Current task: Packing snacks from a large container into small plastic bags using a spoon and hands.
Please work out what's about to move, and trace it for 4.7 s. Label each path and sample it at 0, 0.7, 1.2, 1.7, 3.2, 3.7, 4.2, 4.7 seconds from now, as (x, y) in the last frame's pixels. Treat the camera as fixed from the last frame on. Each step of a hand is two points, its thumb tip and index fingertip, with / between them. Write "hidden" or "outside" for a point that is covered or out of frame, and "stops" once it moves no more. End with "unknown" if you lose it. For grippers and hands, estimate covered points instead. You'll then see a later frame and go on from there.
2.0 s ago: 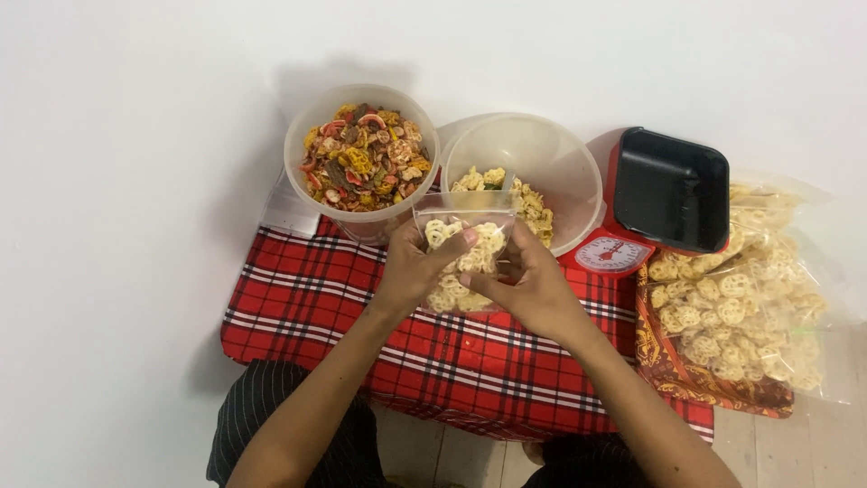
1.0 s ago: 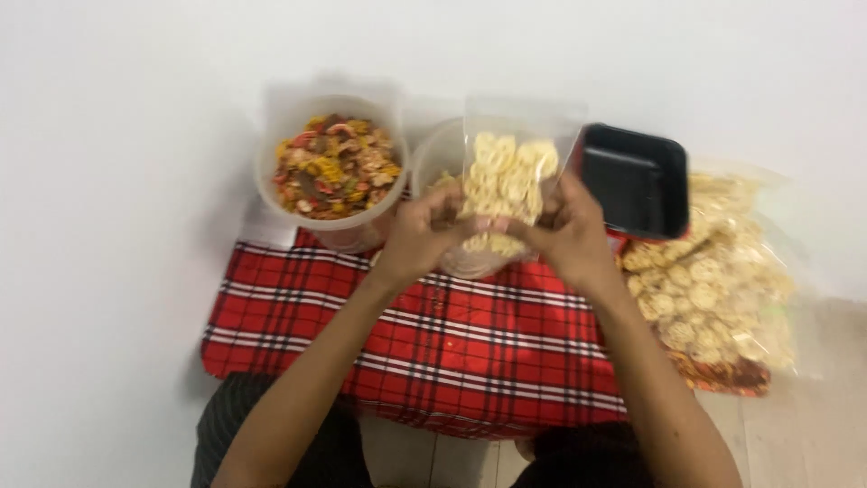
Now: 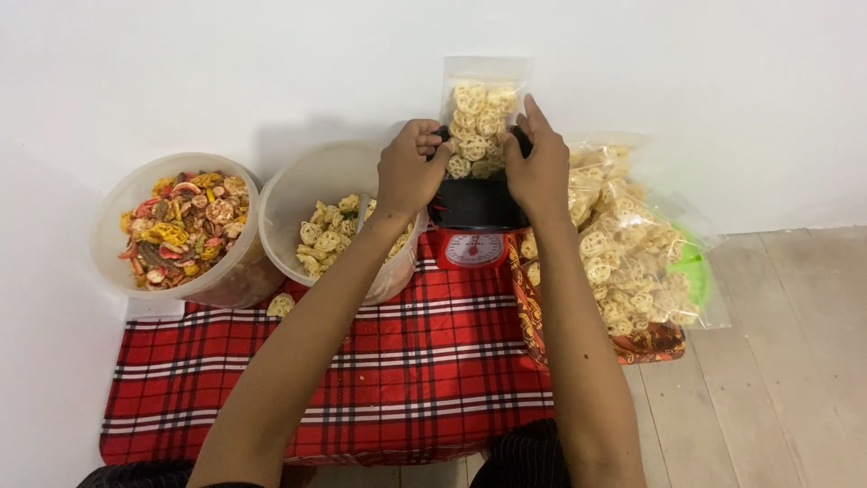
clear zip bag full of wheel crackers: (481, 119) (488, 143) (488, 143) (500, 129) (635, 288) (628, 286) stops
single wheel cracker: (280, 306) (280, 306) (280, 306) (280, 306) (280, 306) (280, 306) (280, 306) (314, 306)
left hand: (449, 145)/(437, 127) (403, 258)/(398, 193) (431, 155)/(430, 138) (485, 132)/(460, 112) (606, 306)/(603, 264) (484, 354)/(497, 331) (299, 326)/(290, 305) (322, 322)/(323, 291)
right hand: (508, 137)/(531, 96) (525, 124)/(402, 112) (637, 88)/(549, 62) (495, 151)/(522, 123) (600, 316)/(646, 313) (570, 362)/(586, 352) (416, 381)/(418, 355) (417, 406)/(417, 383)

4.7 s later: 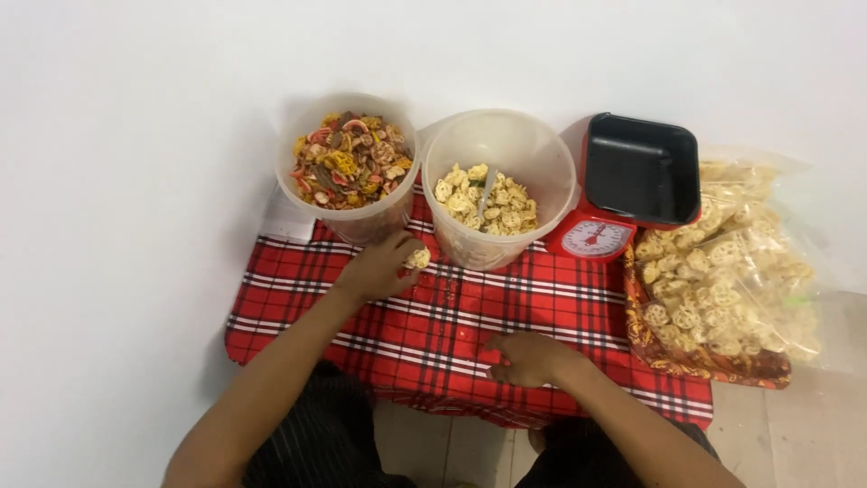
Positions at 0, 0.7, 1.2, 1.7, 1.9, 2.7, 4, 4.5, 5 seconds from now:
small clear zip bag: hidden hidden (288, 219) (286, 218) (287, 217) (448, 294) (462, 318) (447, 293) (470, 303)
left hand: (413, 276)/(421, 247) (389, 288)/(360, 291) (298, 246)/(295, 242) (312, 246)/(296, 247) (301, 239)/(296, 251) (396, 261)/(404, 279) (457, 322)/(464, 324) (479, 326)/(465, 332) (470, 319)/(457, 330)
right hand: (496, 375)/(492, 355) (496, 374)/(494, 352) (498, 369)/(495, 348) (496, 367)/(494, 346) (497, 368)/(495, 348) (504, 293)/(461, 263) (475, 314)/(470, 295) (474, 313)/(465, 297) (482, 310)/(478, 303)

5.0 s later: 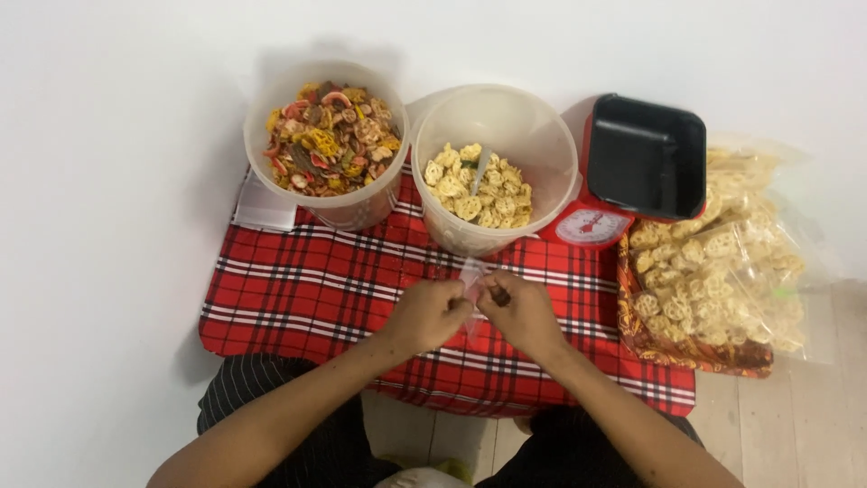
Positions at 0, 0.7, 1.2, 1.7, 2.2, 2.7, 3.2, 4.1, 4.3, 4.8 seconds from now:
small clear zip bag: (470, 291) (474, 307) (481, 319) (462, 309) (387, 258) (387, 238) (400, 233) (408, 234) stops
metal spoon: (480, 171) (480, 171) (480, 171) (480, 171) (480, 171) (484, 157) (474, 153) (493, 155) (489, 158) (496, 171)
left hand: (469, 308)/(455, 319) (495, 346)/(473, 290) (483, 360)/(497, 276) (466, 343)/(482, 269) (416, 274)/(383, 205) (413, 261)/(386, 193) (431, 251)/(400, 178) (445, 240)/(406, 166) stops
right hand: (481, 298)/(477, 291) (491, 291)/(473, 268) (476, 315)/(477, 312) (488, 312)/(485, 307) (498, 163)/(508, 163) (479, 180)/(493, 189) (464, 154)/(476, 157) (506, 121)/(506, 128) (494, 138)/(492, 141) (512, 138)/(506, 148)

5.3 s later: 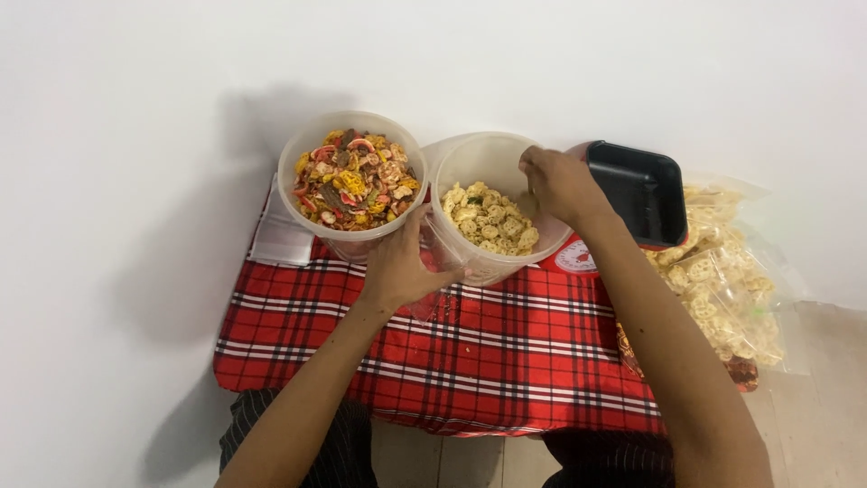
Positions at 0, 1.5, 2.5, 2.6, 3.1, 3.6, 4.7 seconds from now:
small clear zip bag: (433, 267) (445, 257) (448, 253) (449, 251) (448, 251) (451, 250) (440, 242)
metal spoon: (528, 187) (530, 179) (481, 188) (468, 206) (474, 213) (450, 235) (496, 212)
pale wheel cracker: hidden (481, 217) (458, 234) (458, 239) (440, 256) hidden hidden
left hand: (469, 276)/(428, 205) (469, 275)/(438, 208) (485, 270)/(438, 192) (482, 273)/(440, 196) (486, 272)/(439, 191) (487, 272)/(444, 196) (470, 250)/(422, 183)
right hand: (528, 169)/(524, 166) (557, 143)/(549, 147) (487, 166)/(481, 162) (475, 184)/(469, 182) (483, 192)/(477, 187) (459, 219)/(458, 219) (514, 183)/(508, 185)

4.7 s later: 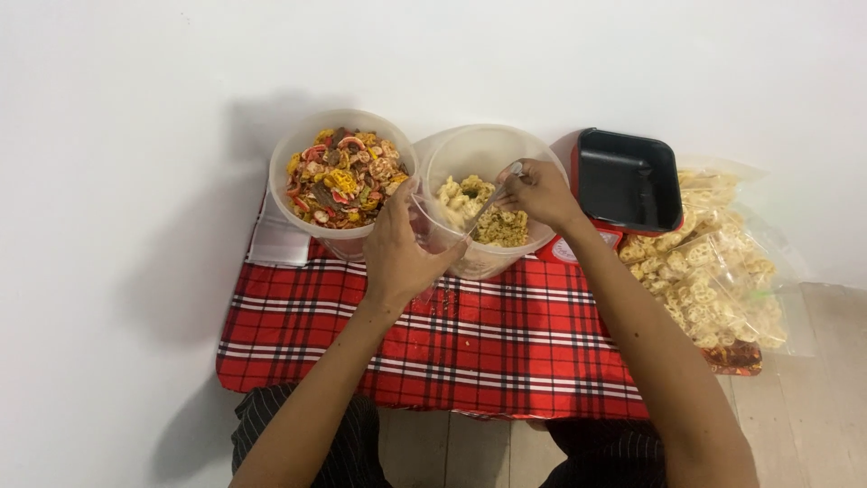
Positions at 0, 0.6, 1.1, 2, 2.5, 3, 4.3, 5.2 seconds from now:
small clear zip bag: (433, 237) (432, 237) (432, 238) (432, 239) (432, 240) (441, 238) (450, 238) (433, 255)
metal spoon: (489, 205) (495, 188) (512, 206) (494, 209) (510, 193) (535, 164) (501, 179) (526, 161)
pale wheel cracker: hidden hidden hidden hidden (465, 226) (478, 194) (463, 220) (425, 247)
left hand: (464, 244)/(413, 179) (464, 246)/(412, 180) (460, 246)/(412, 181) (460, 245)/(411, 181) (465, 250)/(415, 180) (472, 258)/(427, 183) (477, 256)/(431, 182) (479, 234)/(405, 177)
right hand: (507, 175)/(501, 178) (513, 158)/(509, 162) (514, 197)/(505, 193) (501, 185)/(499, 194) (530, 166)/(524, 170) (570, 132)/(559, 135) (518, 146)/(512, 159) (554, 139)/(552, 150)

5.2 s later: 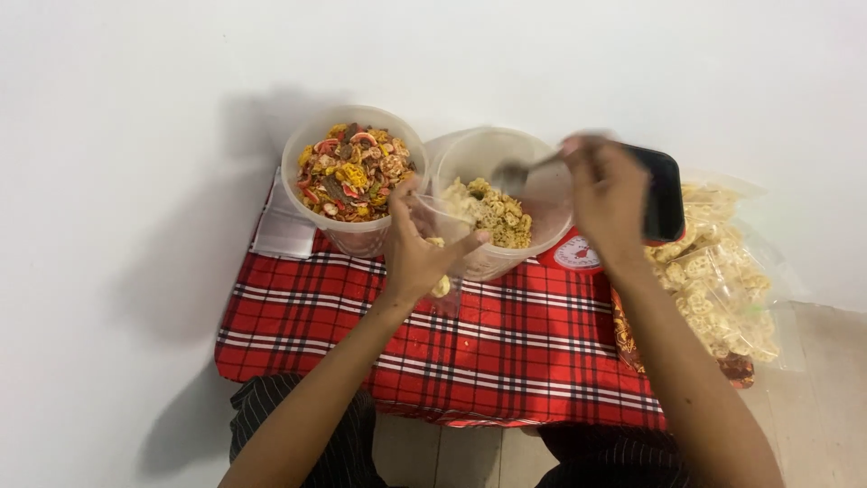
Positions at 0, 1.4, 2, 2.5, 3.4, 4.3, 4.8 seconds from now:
small clear zip bag: (443, 253) (473, 257) (475, 250) (483, 240) (482, 238) (453, 284) (442, 281)
metal spoon: (539, 164) (508, 183) stops
pale wheel cracker: (440, 286) (471, 283) (470, 285) (477, 283) (477, 291) (449, 340) (436, 336)
pale wheel cracker: (435, 245) (493, 288) (501, 283) (509, 275) (501, 284) (473, 327) (461, 324)
left hand: (489, 234)/(419, 176) (487, 255)/(485, 245) (483, 259)/(478, 251) (480, 259)/(475, 258) (483, 281)/(484, 269) (406, 264)/(498, 230) (389, 253)/(487, 227)
right hand: (568, 144)/(564, 155) (489, 310)/(486, 272) (497, 295)/(494, 255) (508, 282)/(500, 256) (512, 274)/(501, 264) (477, 308)/(461, 302) (478, 313)/(458, 305)

